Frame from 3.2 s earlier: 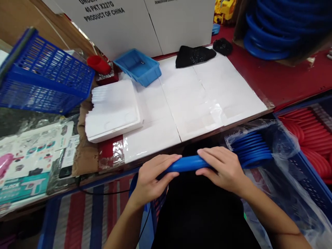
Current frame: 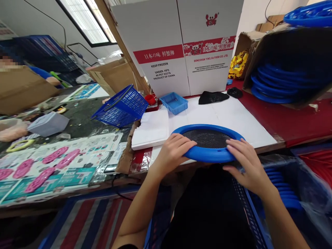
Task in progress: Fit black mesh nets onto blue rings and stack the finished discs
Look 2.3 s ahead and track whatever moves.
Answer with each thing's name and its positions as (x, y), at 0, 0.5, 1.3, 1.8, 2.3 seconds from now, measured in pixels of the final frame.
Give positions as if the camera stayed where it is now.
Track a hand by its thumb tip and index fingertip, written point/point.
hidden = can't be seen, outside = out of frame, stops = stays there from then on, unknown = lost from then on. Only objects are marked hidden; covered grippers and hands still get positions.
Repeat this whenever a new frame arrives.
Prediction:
blue disc with black mesh: (207, 141) (198, 138) (213, 149) (216, 148) (220, 147)
left hand: (194, 153)/(198, 145) (195, 153)/(196, 143) (206, 171)/(209, 150) (198, 159)/(202, 142) (191, 155)/(195, 139)
right hand: (227, 163)/(228, 146) (230, 156)/(230, 139) unknown

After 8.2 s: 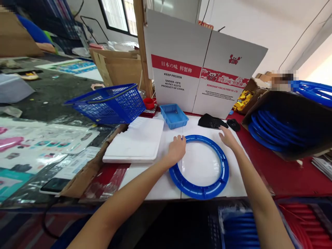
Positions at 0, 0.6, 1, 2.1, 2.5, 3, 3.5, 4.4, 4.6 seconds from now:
blue plastic ring: (199, 166) (197, 170) (206, 166) stops
black mesh net with logo: (212, 122) (219, 127) (218, 142) (206, 158) (194, 159) (200, 173) (186, 140) (205, 169) (218, 178)
left hand: (182, 146)/(184, 138) (185, 145)/(189, 138) (203, 152)/(199, 131) (201, 153)/(197, 150) (193, 145)/(192, 146) (187, 185)/(192, 185) (185, 136)/(186, 129) (209, 173)/(210, 168) (211, 186)/(210, 188)
right hand: (219, 134)/(218, 129) (226, 128)/(222, 128) (208, 140)/(206, 138) (197, 141)/(197, 147) (207, 160)/(209, 161) (210, 162)/(214, 166) (204, 147)/(203, 145) (214, 165)/(209, 163) (236, 172)/(232, 166)

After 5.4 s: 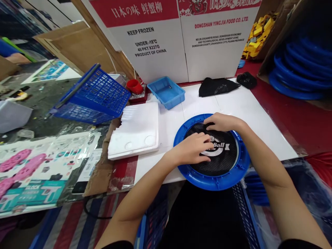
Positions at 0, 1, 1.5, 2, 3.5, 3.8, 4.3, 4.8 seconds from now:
black mesh net with logo: (213, 148) (208, 148) (208, 148) (206, 148) (205, 147) stops
left hand: (211, 157)/(211, 148) (215, 165)/(217, 143) (210, 153)/(212, 138) (196, 129)/(195, 127) (195, 126)/(202, 121) stops
right hand: (207, 129)/(205, 131) (213, 121)/(210, 116) (212, 122)/(209, 117) (206, 124)/(203, 123) (209, 119)/(205, 121) (208, 118)/(203, 120) stops

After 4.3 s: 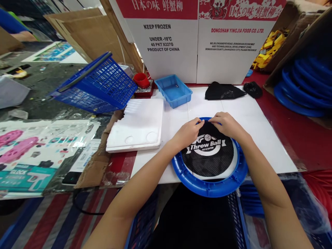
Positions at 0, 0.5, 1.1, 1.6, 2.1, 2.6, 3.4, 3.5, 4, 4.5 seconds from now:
left hand: (197, 128)/(206, 122) (197, 128)/(205, 123) (198, 127)/(202, 126) (197, 126)/(200, 126) (197, 125)/(202, 125) (197, 126)/(204, 124) (196, 127)/(203, 124) (196, 127)/(203, 124) (194, 124)/(198, 122) (208, 169)/(212, 169)
right hand: (213, 122)/(207, 122) (213, 121)/(207, 122) (216, 122)/(210, 124) (220, 123)/(210, 123) (215, 123)/(209, 124) stops

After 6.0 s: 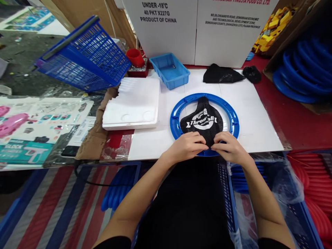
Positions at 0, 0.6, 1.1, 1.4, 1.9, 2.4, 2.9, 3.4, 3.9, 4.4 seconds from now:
blue plastic ring: (204, 124) (205, 126) (209, 136) (208, 140) (208, 142) (207, 143) (207, 142) (207, 142) (207, 132) (206, 115)
black mesh net with logo: (202, 122) (202, 123) (206, 132) (206, 134) (204, 135) (204, 133) (204, 134) (203, 134) (204, 126) (206, 111)
left hand: (204, 148)/(208, 150) (204, 141)/(204, 141) (196, 133)/(202, 125) (205, 124)/(202, 122) (203, 117)/(197, 115) (194, 109)/(195, 111) (195, 109)/(196, 111) (195, 110)/(194, 111) (190, 108)/(190, 105) (204, 126)/(198, 127)
right hand: (215, 148)/(211, 150) (217, 148)/(213, 150) (210, 148)/(205, 150) (205, 117)/(204, 115) (204, 111)/(201, 114) (204, 110)/(196, 111) (206, 109)/(197, 111) (207, 109)/(197, 111) (219, 101)/(217, 100) (217, 111)/(217, 107)

